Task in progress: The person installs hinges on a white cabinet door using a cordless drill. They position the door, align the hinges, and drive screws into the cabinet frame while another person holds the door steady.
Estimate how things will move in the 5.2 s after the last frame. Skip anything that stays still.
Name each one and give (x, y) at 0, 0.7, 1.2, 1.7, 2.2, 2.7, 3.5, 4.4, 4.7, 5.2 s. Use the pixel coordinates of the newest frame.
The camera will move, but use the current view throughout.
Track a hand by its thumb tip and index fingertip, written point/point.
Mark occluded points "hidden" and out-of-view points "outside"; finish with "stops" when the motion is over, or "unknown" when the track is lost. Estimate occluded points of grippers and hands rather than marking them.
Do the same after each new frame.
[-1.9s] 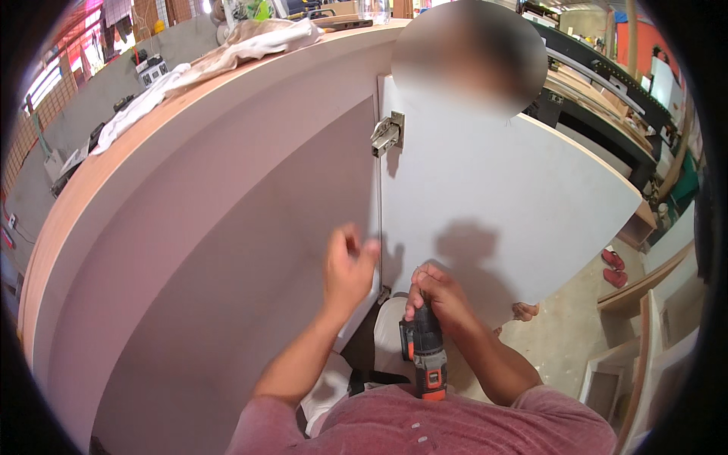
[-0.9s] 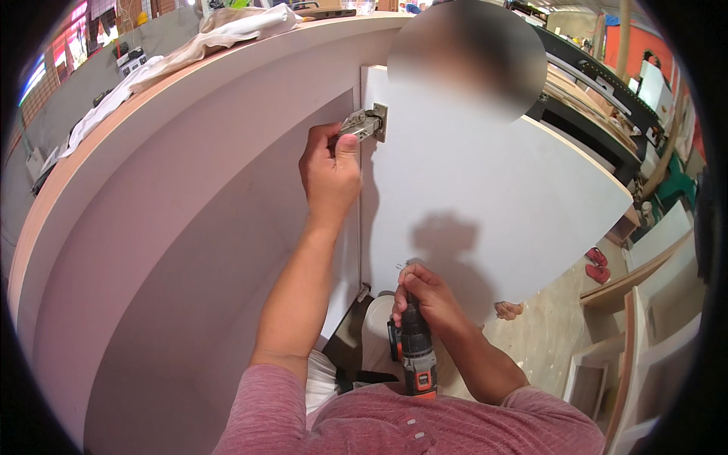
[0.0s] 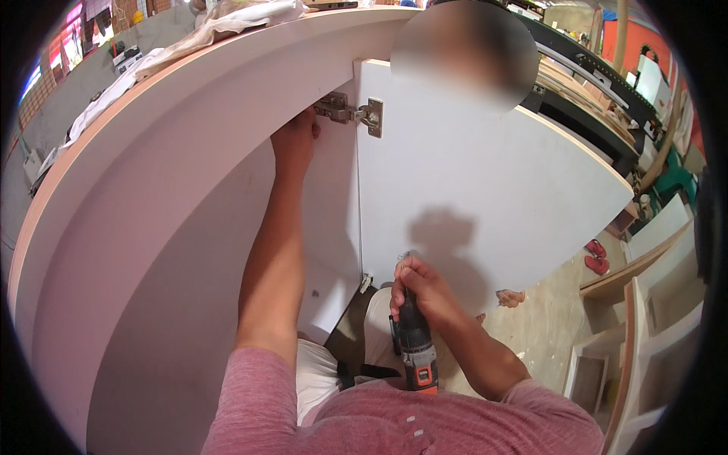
orange and black cordless drill: (417, 348) (417, 350) (411, 346) (338, 277) (285, 207) (270, 197) (270, 185) stops
metal cabinet hinge: (350, 113) (355, 111) (356, 112) (367, 110) stops
left hand: (306, 102)/(312, 106) (309, 106)/(317, 116) (311, 112)/(321, 120) (366, 349)/(343, 289) (313, 234)/(312, 229) (303, 227)/(299, 209) (305, 215)/(300, 193) (308, 213)/(302, 183) (307, 212)/(304, 185) (303, 206)/(301, 190)
right hand: (400, 267)/(398, 278) (407, 265)/(401, 280) (399, 260)/(397, 272) (344, 163)/(338, 171) (335, 110)/(325, 107) (331, 109)/(322, 105) (333, 107)/(322, 102) (335, 111)/(323, 103) (342, 111)/(320, 108) (346, 119)/(316, 134)

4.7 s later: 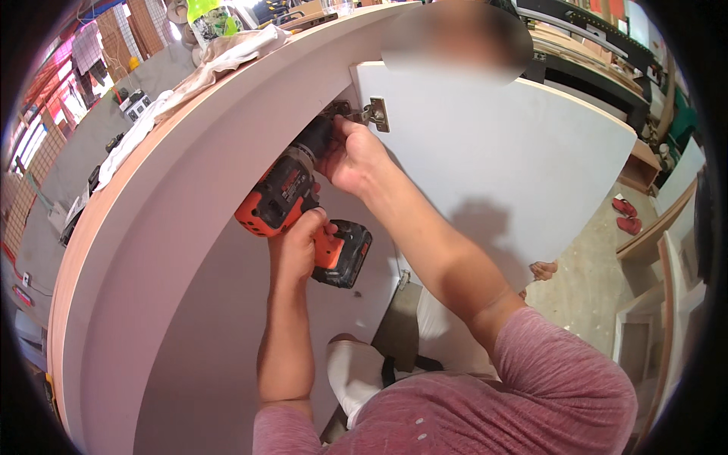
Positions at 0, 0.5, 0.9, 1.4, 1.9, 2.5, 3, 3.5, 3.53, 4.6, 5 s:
orange and black cordless drill: (284, 191) (283, 189) (279, 189) (279, 190) (276, 188) (279, 181) (279, 177) (280, 173) (280, 174) (277, 260) (286, 348)
left hand: (320, 211)/(314, 189) (316, 207)/(313, 193) (310, 212)/(311, 205) (313, 216)/(308, 199) (316, 214)/(310, 191) (313, 206)/(308, 187) (313, 204)/(308, 185) (312, 200)/(309, 181) (312, 200)/(309, 182) (313, 275)/(308, 244) (303, 355)/(304, 342)
right hand: (337, 117)/(317, 118) (340, 124)/(318, 142) (316, 110)/(289, 125) (320, 116)/(292, 129) (333, 172)/(331, 157) (316, 220)/(319, 185) (314, 217)/(319, 185) (308, 216)/(320, 180) (308, 216)/(320, 180) (372, 242)/(374, 228) (386, 286)/(386, 285)

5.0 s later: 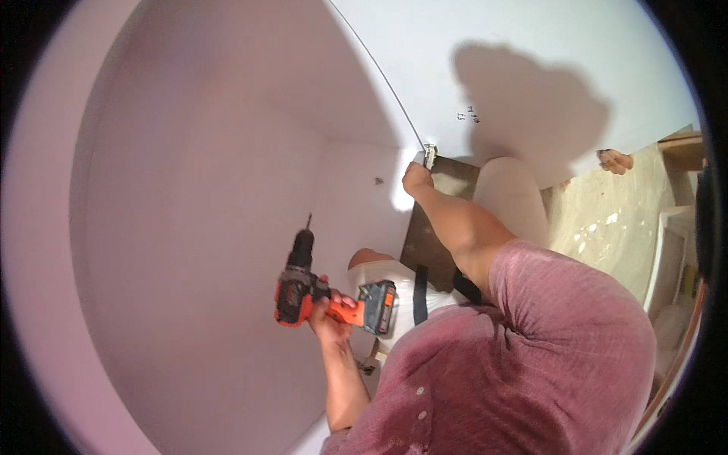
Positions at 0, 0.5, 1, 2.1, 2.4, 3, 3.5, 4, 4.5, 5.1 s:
orange and black cordless drill: (305, 293) (313, 299) (315, 295) (315, 291) (314, 290) (303, 285) (291, 287) (310, 274) (314, 275) (315, 278)
metal cabinet hinge: (430, 156) (430, 156) (430, 156) (430, 156) (430, 156) (430, 156) (430, 156) (430, 156) (403, 166) (388, 169)
left hand: (325, 298)/(324, 277) (332, 308)/(334, 292) (334, 304)/(338, 289) (333, 299)/(339, 285) (333, 298)/(339, 285) (335, 300)/(331, 271) (327, 304)/(321, 268) (330, 289)/(340, 265) stops
right hand: (408, 175)/(408, 172) (382, 178)/(381, 173) (373, 176)/(370, 173) (403, 203)/(401, 201) (394, 200)/(396, 198) (336, 152)/(335, 154) (309, 162)/(307, 169) (349, 181)/(345, 183) (399, 193)/(404, 189) (379, 193)/(379, 188)

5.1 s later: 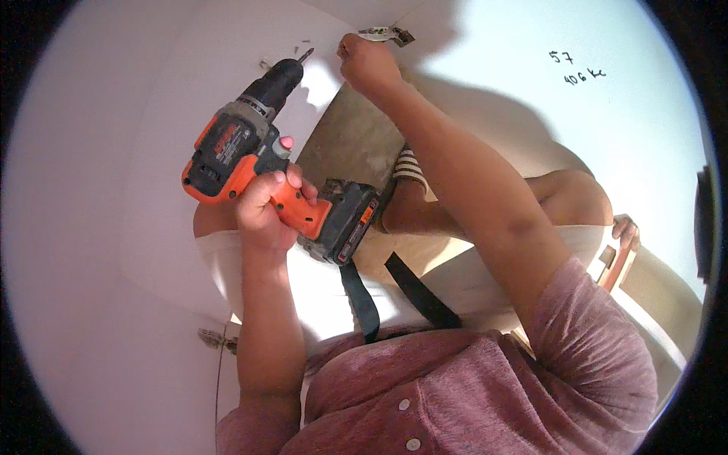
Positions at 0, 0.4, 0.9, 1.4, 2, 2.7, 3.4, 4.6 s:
orange and black cordless drill: (237, 148) (240, 151) (262, 118) (287, 92) (294, 89) (318, 93) (325, 100) (317, 98)
left hand: (273, 173)/(277, 138) (280, 178)/(283, 148) (297, 144)/(303, 118) (318, 120)/(326, 102) (320, 120)/(328, 99) (348, 116)/(349, 97) (356, 123)/(357, 103) (344, 127)/(347, 104)
right hand: (345, 55)/(344, 50) (327, 33)/(330, 28) (358, 27)/(348, 30) (369, 31)/(361, 36) (380, 29)/(368, 34) (372, 26)/(361, 28) (378, 28)/(366, 24) (383, 32)/(374, 33)

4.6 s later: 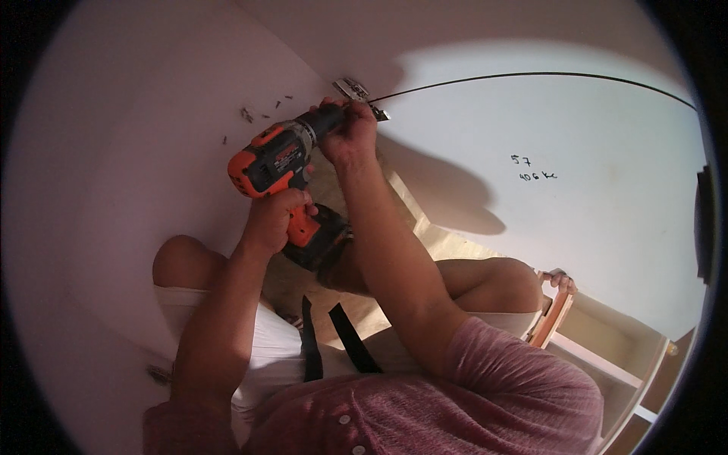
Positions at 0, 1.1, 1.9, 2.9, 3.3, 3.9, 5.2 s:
orange and black cordless drill: (279, 159) (291, 160) (293, 181) (298, 176) stops
left hand: (302, 194)/(307, 170) (315, 189)/(316, 170) (325, 205)/(327, 179) (328, 201)/(337, 174) (324, 197)/(336, 173) (323, 195)/(337, 177) (332, 199)/(332, 173)

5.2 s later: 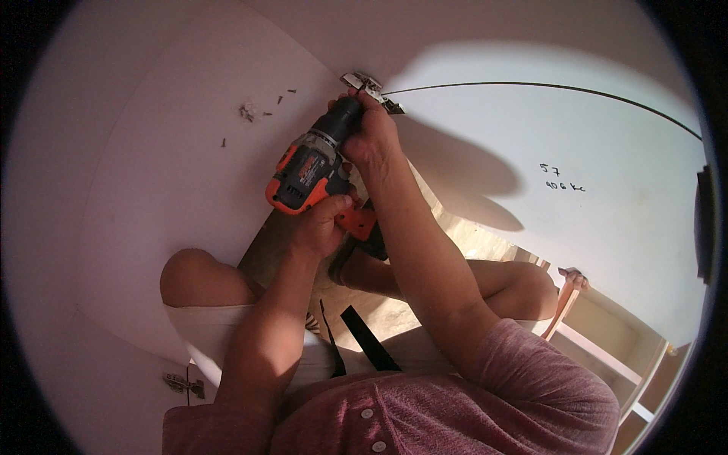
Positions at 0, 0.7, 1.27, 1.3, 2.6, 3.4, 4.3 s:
right hand: (358, 91)/(350, 91) (362, 92)/(350, 93) (361, 95)/(351, 96) (361, 95)/(351, 96) (368, 93)/(348, 90) (372, 93)/(347, 91) (374, 91)/(347, 87)

